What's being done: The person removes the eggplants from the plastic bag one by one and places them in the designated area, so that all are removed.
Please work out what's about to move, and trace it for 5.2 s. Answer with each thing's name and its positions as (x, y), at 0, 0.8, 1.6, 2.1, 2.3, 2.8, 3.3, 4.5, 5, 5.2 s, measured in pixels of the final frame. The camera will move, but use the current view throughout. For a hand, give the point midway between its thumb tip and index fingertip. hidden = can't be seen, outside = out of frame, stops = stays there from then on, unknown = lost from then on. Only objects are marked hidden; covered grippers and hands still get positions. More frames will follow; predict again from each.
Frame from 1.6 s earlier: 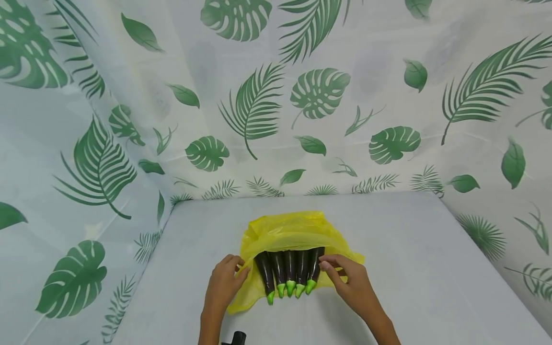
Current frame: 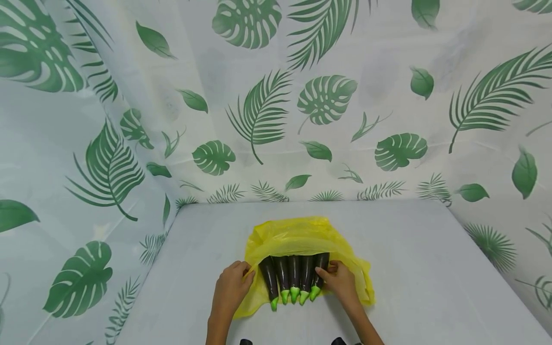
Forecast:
dark purple eggplant: (320, 274) (321, 274) (324, 276) (326, 277) (327, 279) (328, 283) (327, 287) (326, 287) (338, 268) (351, 258)
right hand: (333, 265) (333, 265) (335, 268) (336, 270) (337, 272) (337, 279) (334, 283) (336, 279) (349, 265) (362, 255)

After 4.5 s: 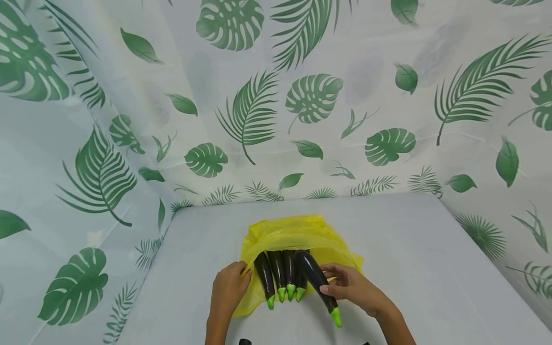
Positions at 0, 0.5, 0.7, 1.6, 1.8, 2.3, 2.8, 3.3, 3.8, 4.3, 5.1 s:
dark purple eggplant: (317, 282) (329, 263) (341, 253) (376, 236) (379, 238) (379, 243) (376, 244) (373, 243) stops
right hand: (329, 274) (341, 260) (354, 249) (388, 239) (389, 240) (390, 244) (389, 244) (387, 244) stops

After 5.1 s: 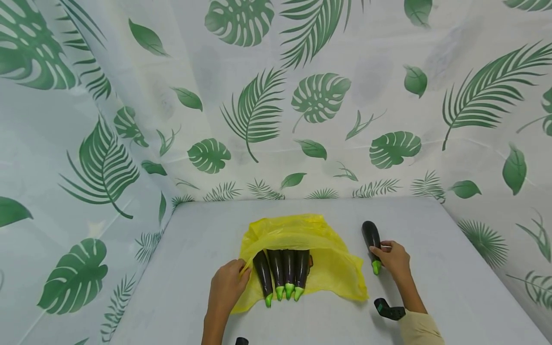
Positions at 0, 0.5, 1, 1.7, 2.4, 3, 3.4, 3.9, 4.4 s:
right hand: (385, 246) (386, 245) (388, 246) (388, 225) (328, 276) (321, 271) (320, 268) (312, 270) (309, 268)

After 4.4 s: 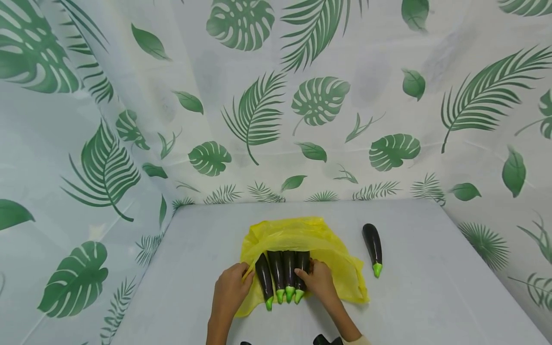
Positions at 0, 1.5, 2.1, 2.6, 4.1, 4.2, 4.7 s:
dark purple eggplant: (303, 273) (306, 280) (300, 287) (295, 285) (387, 238) (390, 240) (391, 241)
right hand: (310, 271) (317, 273) (310, 283) (307, 279) (400, 238) stops

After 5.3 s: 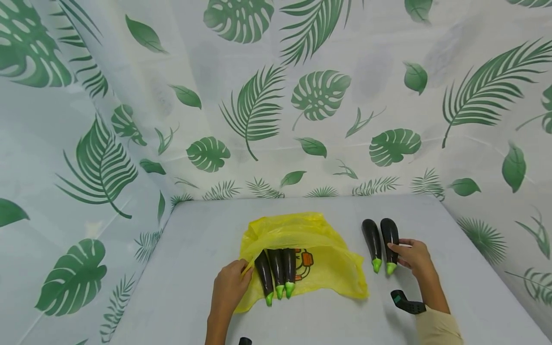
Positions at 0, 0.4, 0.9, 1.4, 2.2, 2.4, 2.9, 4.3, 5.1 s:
right hand: (402, 242) (399, 243) (399, 241) (401, 241) (405, 239) (407, 230) (384, 217) (309, 273) (306, 265)

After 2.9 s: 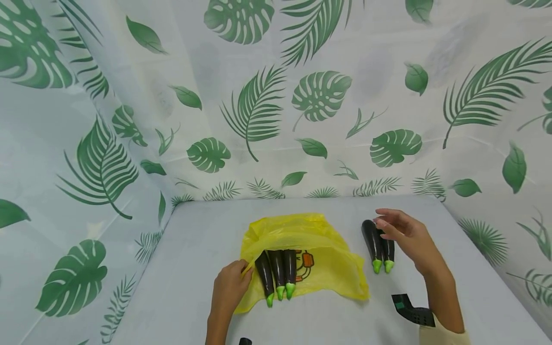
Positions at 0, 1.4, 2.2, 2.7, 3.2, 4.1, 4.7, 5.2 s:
right hand: (385, 218) (310, 274) (306, 266) (304, 264) (302, 264) (307, 265) (310, 268) (310, 274)

